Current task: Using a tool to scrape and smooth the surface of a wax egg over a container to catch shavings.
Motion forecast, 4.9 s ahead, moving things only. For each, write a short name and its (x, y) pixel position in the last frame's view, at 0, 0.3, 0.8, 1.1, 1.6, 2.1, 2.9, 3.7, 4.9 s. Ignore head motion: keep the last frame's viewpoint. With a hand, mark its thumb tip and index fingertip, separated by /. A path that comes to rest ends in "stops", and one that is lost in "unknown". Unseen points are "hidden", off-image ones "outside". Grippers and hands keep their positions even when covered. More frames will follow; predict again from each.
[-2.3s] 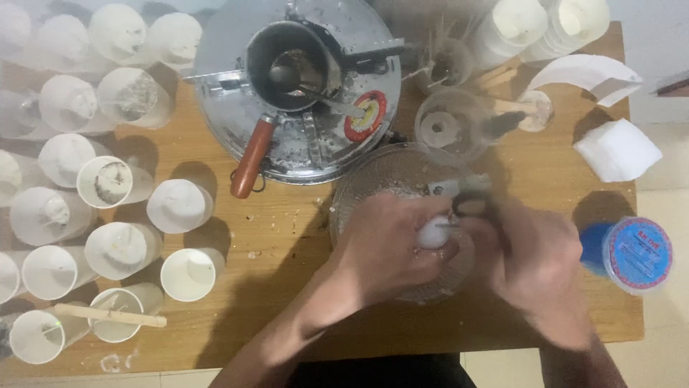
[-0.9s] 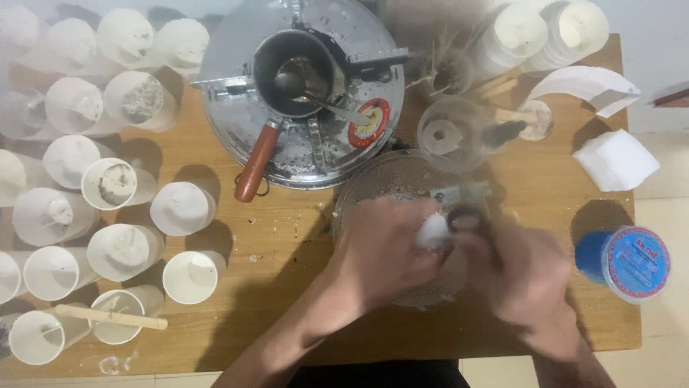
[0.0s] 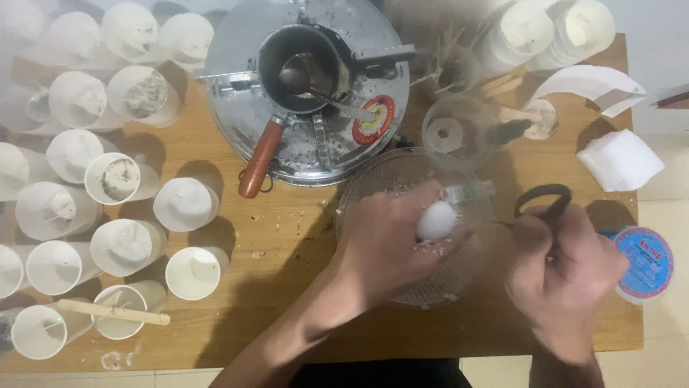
black-handled scissors: (536, 211) (521, 214) (506, 218) (501, 220) (480, 225) (475, 238) (488, 220) (481, 225) (483, 230)
left hand: (472, 230)/(437, 216) (480, 235)/(443, 225) (473, 226)/(431, 232) (476, 233)/(437, 224) (460, 231)/(436, 233) (455, 241)/(440, 244) (463, 235)/(435, 249) stops
right hand: (540, 216)/(530, 229) (523, 220)/(516, 231) (507, 223)/(494, 229) (503, 227)/(490, 228) (472, 230)/(480, 230) (473, 246)/(477, 235) (486, 228)/(506, 248) (480, 229)/(477, 227) (489, 232)/(483, 228)

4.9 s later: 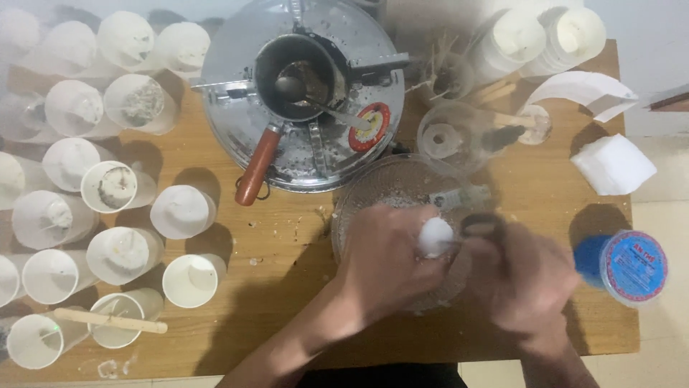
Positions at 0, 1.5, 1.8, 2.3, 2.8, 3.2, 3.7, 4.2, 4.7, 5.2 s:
black-handled scissors: (479, 234) (484, 237) (490, 234) (514, 226) (535, 218) (479, 235) (485, 227) (487, 235) (495, 238) (544, 223)
left hand: (457, 237)/(432, 249) (451, 227)/(419, 230) (481, 234)/(420, 239) (452, 211)/(427, 229) (471, 237)/(454, 237) (445, 236)/(434, 222) (456, 245)/(471, 199) (471, 245)/(474, 199) (461, 245)/(438, 241) (477, 249)/(478, 201)
right hand: (485, 236)/(479, 232) (470, 246)/(486, 249) (478, 247)/(491, 248) (507, 238)/(500, 239) (526, 233)/(520, 263) (469, 246)/(484, 245) (487, 241)/(490, 239) (480, 248)/(504, 258) (491, 248)/(498, 238) (527, 244)/(523, 245)

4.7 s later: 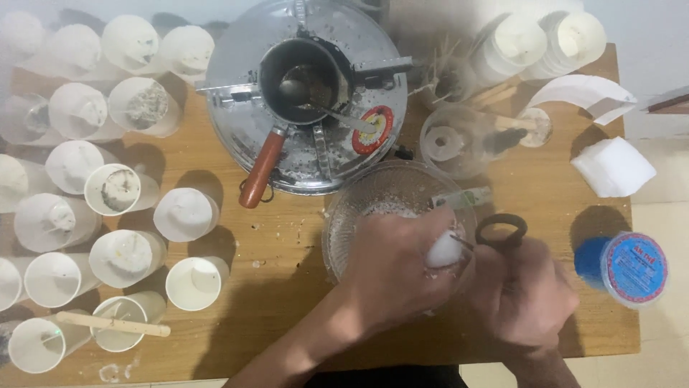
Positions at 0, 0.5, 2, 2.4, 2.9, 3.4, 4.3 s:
white wax egg: (445, 249) (446, 237) (428, 239) (435, 250) (439, 253) (442, 258) (438, 248)
black-handled scissors: (497, 238) (547, 223) (516, 240) (483, 241) (475, 257) (490, 250) (483, 250)
left hand: (466, 246)/(442, 242) (481, 249)/(481, 202) (464, 243)/(442, 226) (459, 255)/(436, 260) (451, 269)/(431, 260) (465, 266)/(436, 268) (464, 256)/(434, 243)
right hand: (493, 249)/(500, 238) (530, 244)/(526, 246) (515, 255)/(499, 256) (479, 249)/(488, 241) (465, 262)/(490, 270) (486, 253)/(484, 251) (475, 239)/(486, 241)

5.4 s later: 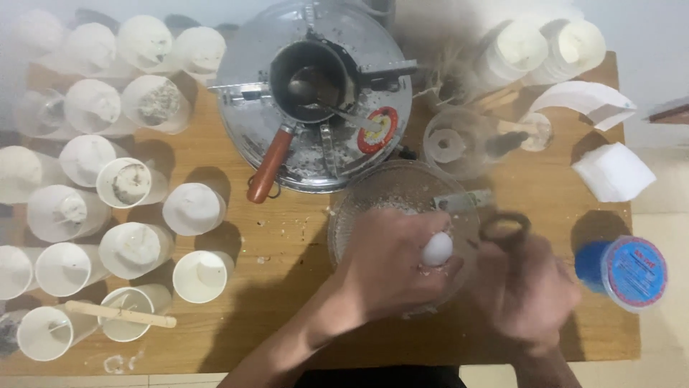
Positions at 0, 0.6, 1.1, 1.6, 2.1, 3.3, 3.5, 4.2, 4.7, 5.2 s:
white wax egg: (436, 249) (439, 248) (435, 248) (429, 246) (433, 235) (445, 255) (448, 262) (446, 255) (449, 258) (439, 245)
black-handled scissors: (502, 235) (488, 253) (493, 230) (485, 228) (523, 231) (497, 240) (501, 250) (493, 241) stops
left hand: (460, 251)/(439, 255) (460, 256)/(436, 255) (456, 248)/(427, 255) (442, 255)/(421, 245) (465, 236)/(438, 236) (457, 265)/(433, 256) (450, 277)/(433, 263) (471, 253)/(428, 256) (457, 260)/(430, 257) (458, 248)/(422, 245)
right hand: (493, 242)/(510, 257) (483, 256)/(502, 272) (490, 241)/(503, 252) (470, 240)/(495, 259) (523, 243)/(514, 242) (491, 246)/(491, 239) (495, 255)/(494, 245) (490, 253)/(490, 249) (489, 247)/(491, 253) (482, 251)/(496, 247)

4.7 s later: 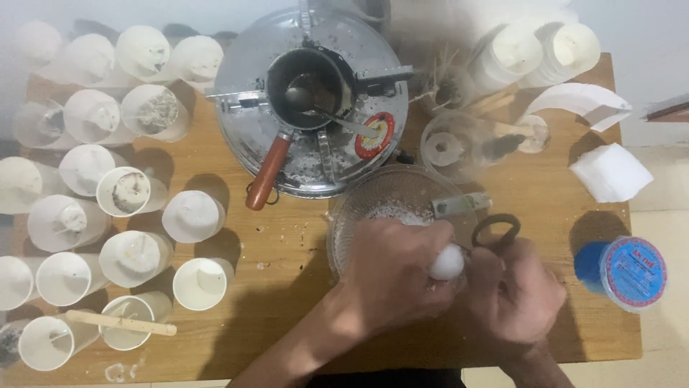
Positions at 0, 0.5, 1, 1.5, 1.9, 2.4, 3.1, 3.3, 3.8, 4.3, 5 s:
white wax egg: (447, 262) (437, 249) (439, 253) (435, 252) (434, 247) (440, 251) (437, 247) (443, 253) (438, 249) stops
black-handled scissors: (493, 239) (491, 240) (489, 234) (478, 237) (471, 252) (475, 241) (465, 252) (479, 239) (479, 242) (470, 251) (499, 244)
left hand: (455, 264)/(428, 261) (456, 252)/(420, 250) (461, 266)/(481, 198) (449, 262)/(428, 253) (437, 259)/(421, 254) (459, 260)/(424, 256) (438, 261)/(424, 255) (462, 260)/(426, 259) (457, 253)/(425, 258) (451, 255)/(422, 257) (458, 251)/(434, 249)
right hand: (488, 250)/(490, 256) (481, 254)/(495, 249) (483, 244)/(491, 243) (470, 247)/(492, 251) (467, 258)/(465, 252) (468, 251)/(490, 253) (458, 261)/(467, 252) (474, 247)/(495, 253) (478, 251)/(489, 258) (465, 256)/(478, 266) (499, 253)/(506, 251)

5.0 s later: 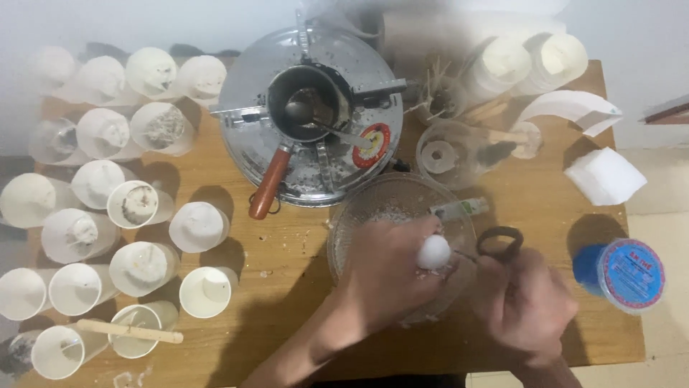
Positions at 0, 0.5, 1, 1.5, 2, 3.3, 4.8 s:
white wax egg: (433, 252) (426, 248) (417, 235) (417, 240) (409, 254) (388, 252) (414, 316)
black-handled scissors: (495, 250) (494, 242) (477, 268) (468, 258) (452, 271) (494, 218) (454, 220)
left hand: (453, 257)/(430, 255) (465, 252)/(441, 250) (466, 238)/(409, 230) (464, 236)/(396, 239) (452, 257)/(390, 262) (432, 271)/(406, 241) (425, 333)/(451, 229)
right hand: (496, 258)/(503, 256) (497, 251)/(495, 259) (473, 279)/(493, 282) (464, 269)/(475, 279) (446, 284)/(464, 295) (498, 234)/(500, 263) (454, 240)/(452, 242)

